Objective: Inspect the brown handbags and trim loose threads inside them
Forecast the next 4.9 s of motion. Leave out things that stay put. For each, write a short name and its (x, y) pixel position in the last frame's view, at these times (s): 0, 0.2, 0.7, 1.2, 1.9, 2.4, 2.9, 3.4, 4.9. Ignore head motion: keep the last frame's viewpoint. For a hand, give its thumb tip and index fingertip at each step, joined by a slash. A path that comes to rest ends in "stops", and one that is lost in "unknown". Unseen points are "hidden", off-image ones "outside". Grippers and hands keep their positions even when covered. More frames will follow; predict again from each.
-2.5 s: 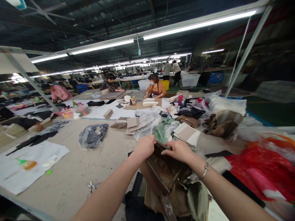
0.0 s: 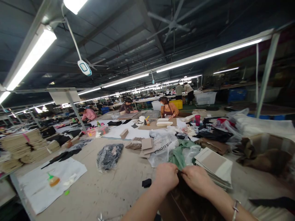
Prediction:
brown handbag with flap and straps: (184, 203) (185, 203) outside outside outside outside outside outside outside
left hand: (176, 171)/(176, 174) (176, 171)/(176, 173) (167, 179)/(166, 163) (173, 175)/(173, 171) (171, 169)/(171, 169) (169, 175)/(168, 163) (168, 171)/(169, 166) (172, 170)/(172, 171) (170, 168)/(171, 168)
right hand: (183, 173)/(185, 178) (181, 171)/(181, 175) (182, 173)/(182, 175) (184, 174)/(184, 177) (179, 173)/(182, 174) (176, 170)/(177, 171) stops

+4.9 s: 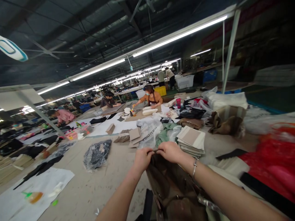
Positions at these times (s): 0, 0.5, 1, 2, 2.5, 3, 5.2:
brown handbag with flap and straps: (175, 189) (175, 190) (172, 193) (172, 194) (173, 193) (173, 194) (154, 167)
left hand: (153, 152)/(154, 152) (152, 152)/(154, 152) (152, 156)/(150, 149) (149, 154)/(151, 154) (150, 153)/(152, 156) (152, 155)/(152, 154) (147, 158)/(149, 157)
right hand: (158, 151)/(160, 152) (157, 152)/(158, 151) (157, 151)/(156, 151) (157, 151)/(156, 150) (156, 151)/(156, 151) (156, 151)/(155, 151) (155, 156)/(154, 152)

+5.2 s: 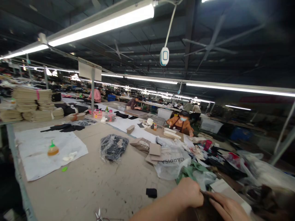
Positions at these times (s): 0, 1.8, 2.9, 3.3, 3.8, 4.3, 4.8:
brown handbag with flap and straps: (205, 212) outside outside outside (210, 209) (211, 213) (211, 213)
left hand: (200, 195)/(197, 194) (207, 193)/(208, 192) (206, 190)/(206, 192) (209, 195)/(208, 192) (205, 191)/(200, 192) (198, 189)/(195, 191) (197, 189)/(198, 195)
right hand: (210, 199)/(203, 192) (234, 219)/(229, 220) (237, 217)/outside (233, 214)/outside unknown

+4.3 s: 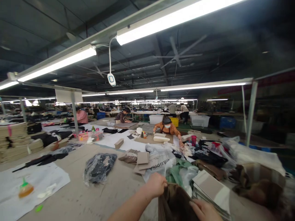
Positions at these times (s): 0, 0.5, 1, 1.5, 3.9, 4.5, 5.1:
brown handbag with flap and straps: (176, 205) (175, 205) (174, 204) (176, 208) outside outside outside
left hand: (165, 185)/(164, 188) (163, 185)/(166, 192) (162, 185)/(165, 193) (171, 188)/(171, 182) (151, 192)/(155, 200) outside/(156, 218) outside/(139, 220)
right hand: (190, 201)/(192, 213) (190, 203)/(191, 214) (190, 202)/(190, 214) (190, 203)/(190, 214) outside outside outside

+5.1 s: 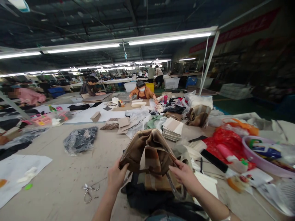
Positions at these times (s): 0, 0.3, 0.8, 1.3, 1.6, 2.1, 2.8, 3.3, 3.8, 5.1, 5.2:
brown handbag with flap and straps: (149, 157) (163, 168) (165, 167) (165, 167) (164, 167) (165, 169) (166, 169) (166, 168) (164, 165) stops
left hand: (128, 164)/(125, 155) (141, 165)/(141, 153) (145, 162)/(145, 154) (145, 159)/(146, 154) (145, 157)/(146, 154) (145, 157)/(145, 155) (149, 159)/(149, 155) (147, 156)/(147, 155) (151, 155)/(148, 144) (151, 146)/(148, 151) (151, 146)/(149, 149)
right hand: (170, 166)/(167, 160) (187, 193)/(177, 178) (172, 157)/(165, 146) (155, 147)/(156, 148) (154, 145)/(154, 145) (153, 143)/(154, 143) (153, 143)/(154, 143) (153, 144)/(152, 137) (152, 143)/(151, 142) (158, 138)/(157, 136) (158, 138)/(157, 136)

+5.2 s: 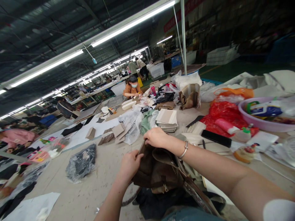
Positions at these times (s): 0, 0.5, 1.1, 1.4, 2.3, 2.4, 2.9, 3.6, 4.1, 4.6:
brown handbag with flap and straps: (159, 169) (158, 168) (159, 168) (159, 167) (158, 168) (158, 168) (158, 167) (159, 165) stops
left hand: (142, 155)/(140, 159) (143, 144)/(143, 149) (143, 144)/(142, 149) (143, 144)/(142, 149) (145, 141)/(146, 142) (146, 142)/(147, 140) (148, 139)/(148, 142) (148, 137)/(148, 140) (147, 136)/(146, 139) (141, 142)/(139, 145)
right hand: (146, 142)/(146, 140) (149, 147)/(144, 137) (149, 144)/(147, 136) (148, 140)/(149, 138) (153, 146)/(152, 134) (155, 146)/(154, 136) (154, 138)/(157, 138) (155, 141)/(154, 127) (179, 175)/(176, 145) (179, 161)/(172, 141)

